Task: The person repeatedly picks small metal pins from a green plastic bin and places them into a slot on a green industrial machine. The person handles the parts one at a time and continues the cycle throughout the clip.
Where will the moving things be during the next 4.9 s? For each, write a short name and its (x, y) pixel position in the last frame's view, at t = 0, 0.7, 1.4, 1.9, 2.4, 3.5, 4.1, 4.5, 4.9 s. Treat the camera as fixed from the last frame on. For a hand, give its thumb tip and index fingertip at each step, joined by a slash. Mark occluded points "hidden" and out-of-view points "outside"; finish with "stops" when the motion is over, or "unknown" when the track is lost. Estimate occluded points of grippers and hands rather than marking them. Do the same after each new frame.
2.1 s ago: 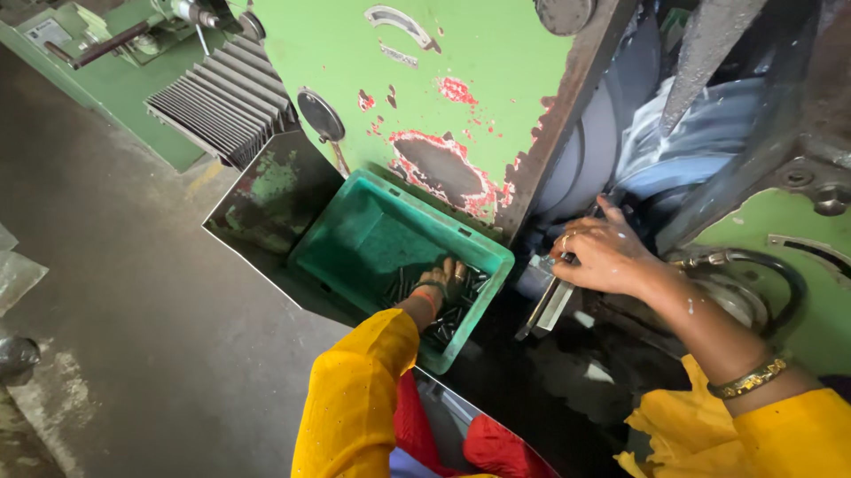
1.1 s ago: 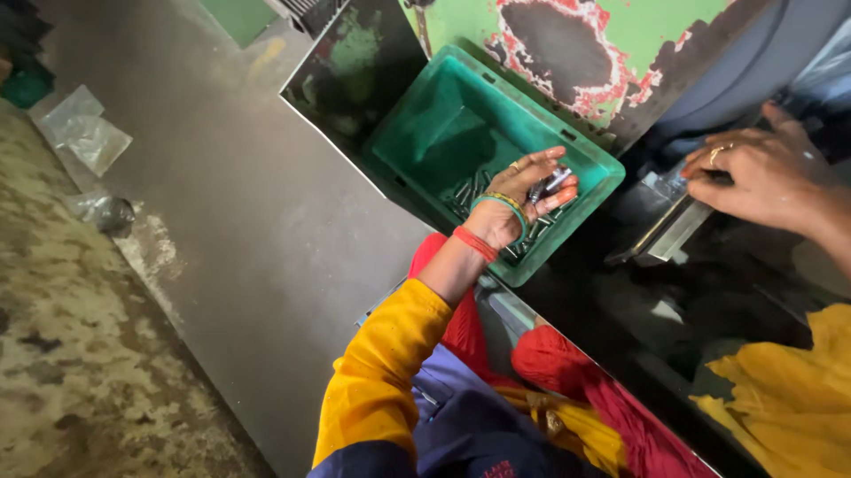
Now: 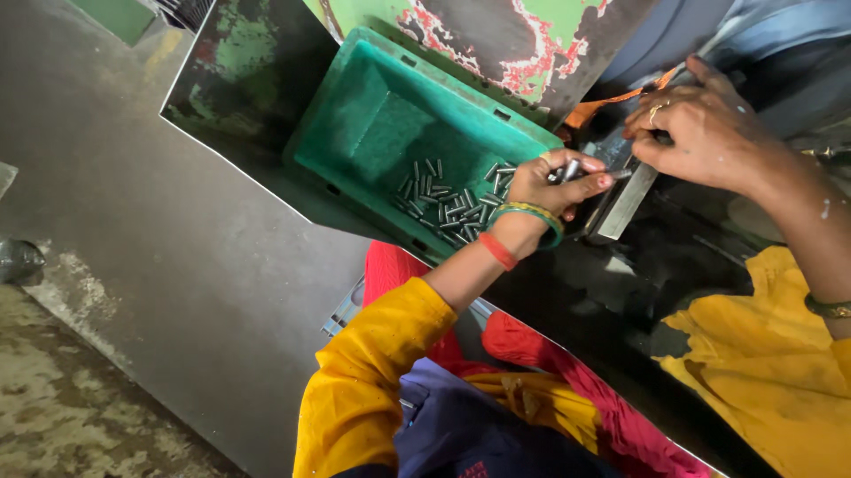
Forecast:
handful of small metal pins: (568, 171) (544, 182) (584, 177) (601, 156) (501, 178) (586, 149) (587, 168) (558, 153) (531, 138)
left hand: (610, 178)/(601, 169) (553, 156)/(559, 138) (608, 185)/(602, 167) (602, 157)/(618, 140) (497, 169)/(510, 156) (582, 157)/(598, 134) (602, 178)/(593, 163) (584, 146)/(604, 149) (540, 162)/(545, 117)
right hand: (637, 151)/(636, 137) (627, 162)/(622, 142) (630, 144)/(622, 134) (618, 173)/(616, 136) (621, 159)/(619, 138) (613, 166)/(613, 138) (619, 150)/(614, 134) (607, 169)/(608, 132) (615, 162)/(612, 138)

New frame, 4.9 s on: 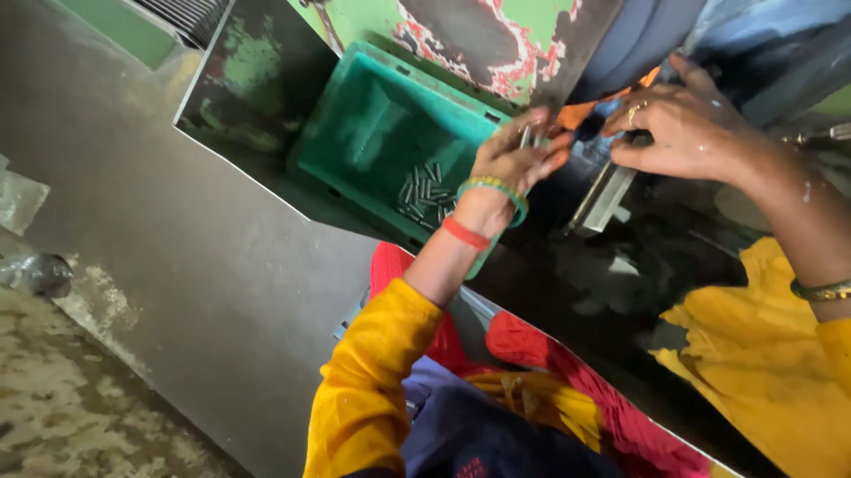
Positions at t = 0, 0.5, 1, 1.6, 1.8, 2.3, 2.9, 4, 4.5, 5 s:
handful of small metal pins: (532, 138) (573, 154) (596, 154) (593, 173) hidden hidden hidden hidden hidden hidden
left hand: (542, 161)/(545, 117) (577, 166)/(580, 159) (587, 158)/(606, 142) (587, 181)/(593, 169) (600, 162)/(610, 144) (444, 210)/(448, 198) (450, 175)/(430, 167) (456, 150)/(453, 143) (467, 139)/(455, 135) (514, 132)/(526, 136)
right hand: (617, 158)/(613, 136) (619, 145)/(614, 132) (619, 135)/(602, 118) (614, 150)/(607, 137) (608, 166)/(607, 132) (611, 160)/(604, 142) (608, 160)/(603, 145) (602, 151)/(599, 142) (602, 148)/(605, 143) (611, 147)/(610, 136)

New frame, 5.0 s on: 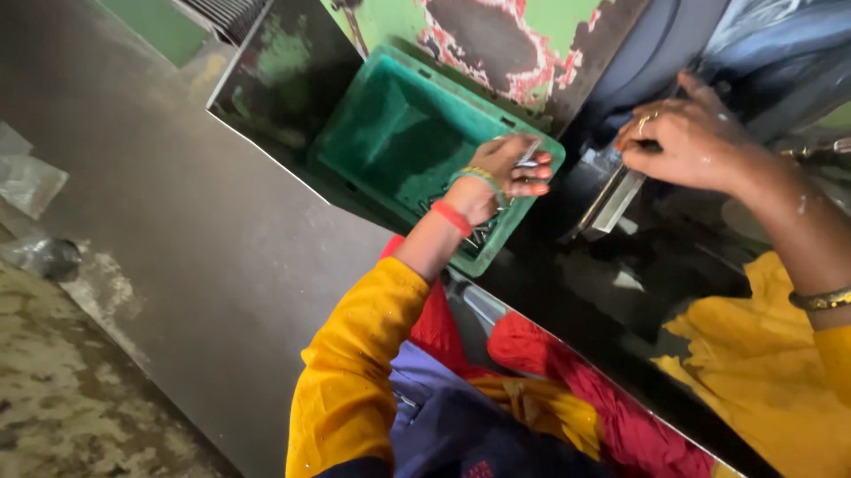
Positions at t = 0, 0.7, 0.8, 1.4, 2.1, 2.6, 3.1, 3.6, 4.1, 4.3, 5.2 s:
handful of small metal pins: (528, 155) (606, 168) (594, 163) (617, 178) hidden hidden hidden hidden hidden hidden hidden
left hand: (530, 138)/(541, 143) (609, 166)/(624, 160) (592, 157)/(612, 145) (609, 187)/(603, 172) (584, 149)/(573, 115) (472, 215)/(482, 156) (474, 176)/(483, 150) (482, 160)/(480, 151) (486, 154)/(487, 152) (503, 159)/(483, 148) (602, 190)/(605, 178)
right hand: (624, 158)/(624, 147) (626, 153)/(614, 137) (623, 176)/(621, 145) (657, 158)/(655, 153) (632, 172)/(623, 155) (625, 165)/(623, 155) (620, 157)/(619, 149) (623, 157)/(620, 149) (625, 156)/(617, 145) (627, 156)/(621, 147) (629, 147)/(625, 138)

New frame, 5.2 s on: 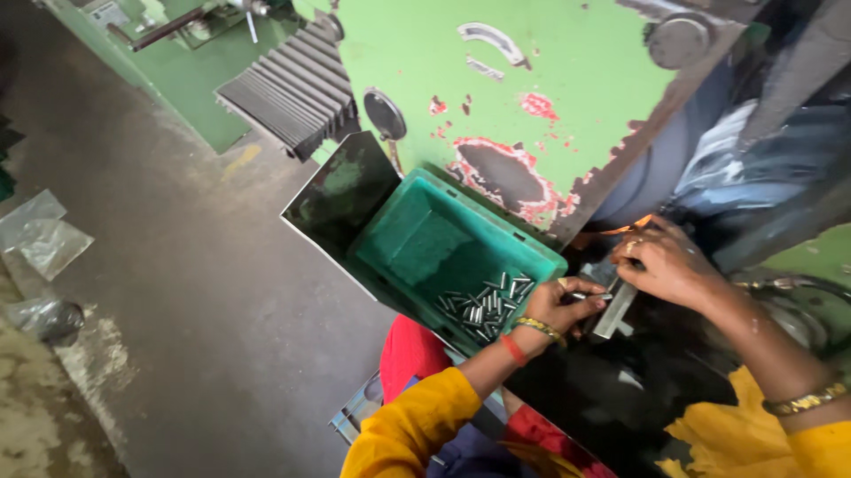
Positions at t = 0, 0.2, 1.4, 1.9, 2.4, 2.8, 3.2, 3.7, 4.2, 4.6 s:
handful of small metal pins: (589, 296) (588, 300) (546, 293) (577, 298) (577, 292) (583, 303) (585, 306) (587, 310) hidden hidden
left hand: (600, 305)/(603, 294) (593, 311)/(601, 294) (548, 273)/(565, 272) (587, 303)/(587, 293) (579, 303)/(597, 277) (580, 311)/(583, 297) (569, 304)/(596, 283) (580, 316)/(578, 300) (585, 283)/(596, 267) (519, 288)/(510, 280)
right hand: (621, 269)/(617, 261) (618, 267)/(617, 262) (610, 283)/(607, 274) (614, 273)/(612, 266) (606, 294)/(602, 276) (611, 282)/(607, 273) (600, 300)/(601, 278) (610, 285)/(608, 275) (613, 292)/(609, 265) (623, 287)/(618, 270)

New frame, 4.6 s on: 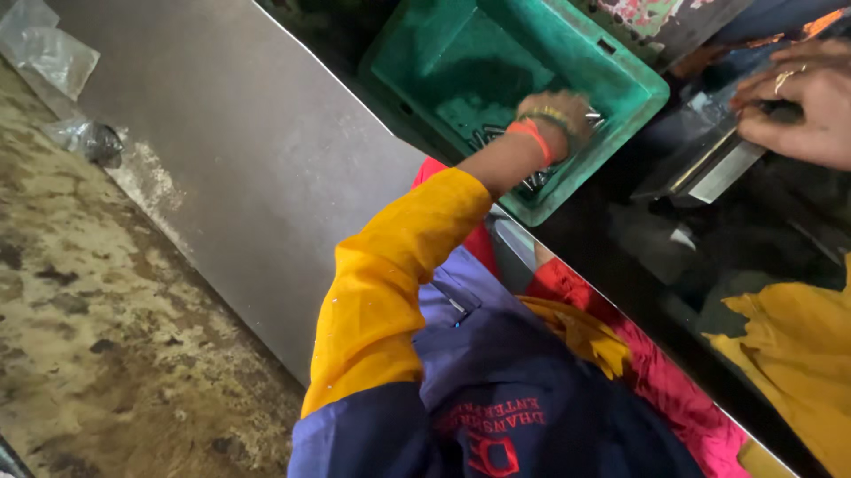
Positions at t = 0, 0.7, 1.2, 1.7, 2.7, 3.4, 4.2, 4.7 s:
handful of small metal pins: hidden hidden hidden hidden (572, 92) (673, 140) (653, 129) (671, 133)
left hand: (585, 122)/(575, 111) (524, 152)/(540, 105) (560, 126)/(593, 106) (557, 130)/(580, 116) (569, 99)/(555, 91) (697, 126)/(682, 136) (657, 115)/(671, 119) (690, 141)/(693, 126)
right hand: (736, 126)/(737, 101) (735, 120)/(739, 93) (734, 119)/(735, 95) (729, 117)/(730, 102) (730, 115)/(731, 103) (748, 110)/(745, 97) (741, 131)/(738, 107) (757, 110)/(753, 97)

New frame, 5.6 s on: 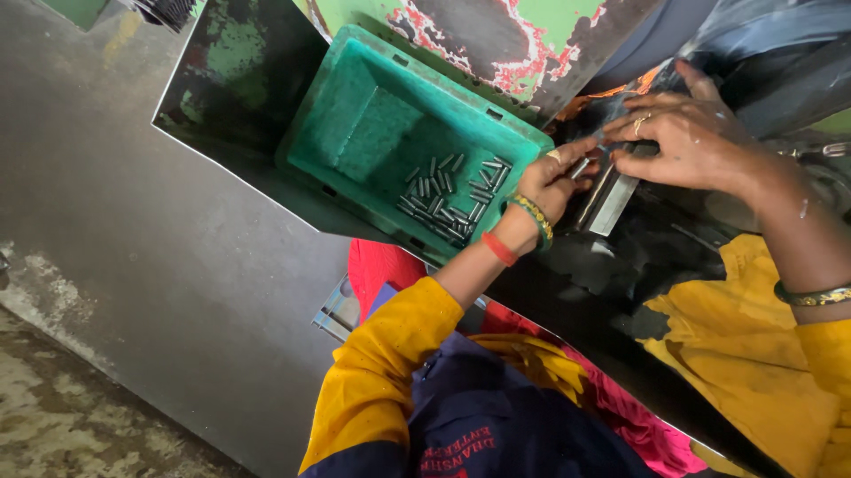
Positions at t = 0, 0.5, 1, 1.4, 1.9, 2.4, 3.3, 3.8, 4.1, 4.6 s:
handful of small metal pins: (580, 169) (611, 178) hidden hidden hidden hidden hidden hidden hidden hidden
handful of small metal pins: hidden hidden hidden hidden hidden hidden (595, 146) (587, 179) (598, 174) (599, 184)
left hand: (580, 178)/(595, 144) (605, 192)/(607, 171) (584, 145)/(583, 124) (457, 158)/(445, 160) (464, 148)/(457, 124) (486, 135)/(473, 150) (609, 160)/(612, 146) (600, 189)/(596, 179) (596, 172)/(606, 165) (591, 193)/(596, 175)
right hand: (617, 168)/(611, 141) (643, 146)/(637, 137) (630, 167)/(621, 138) (623, 162)/(619, 142) (625, 157)/(628, 150) (628, 153)/(624, 139) (618, 171)/(609, 130) (624, 161)/(620, 142) (622, 159)/(612, 139) (625, 164)/(617, 146)

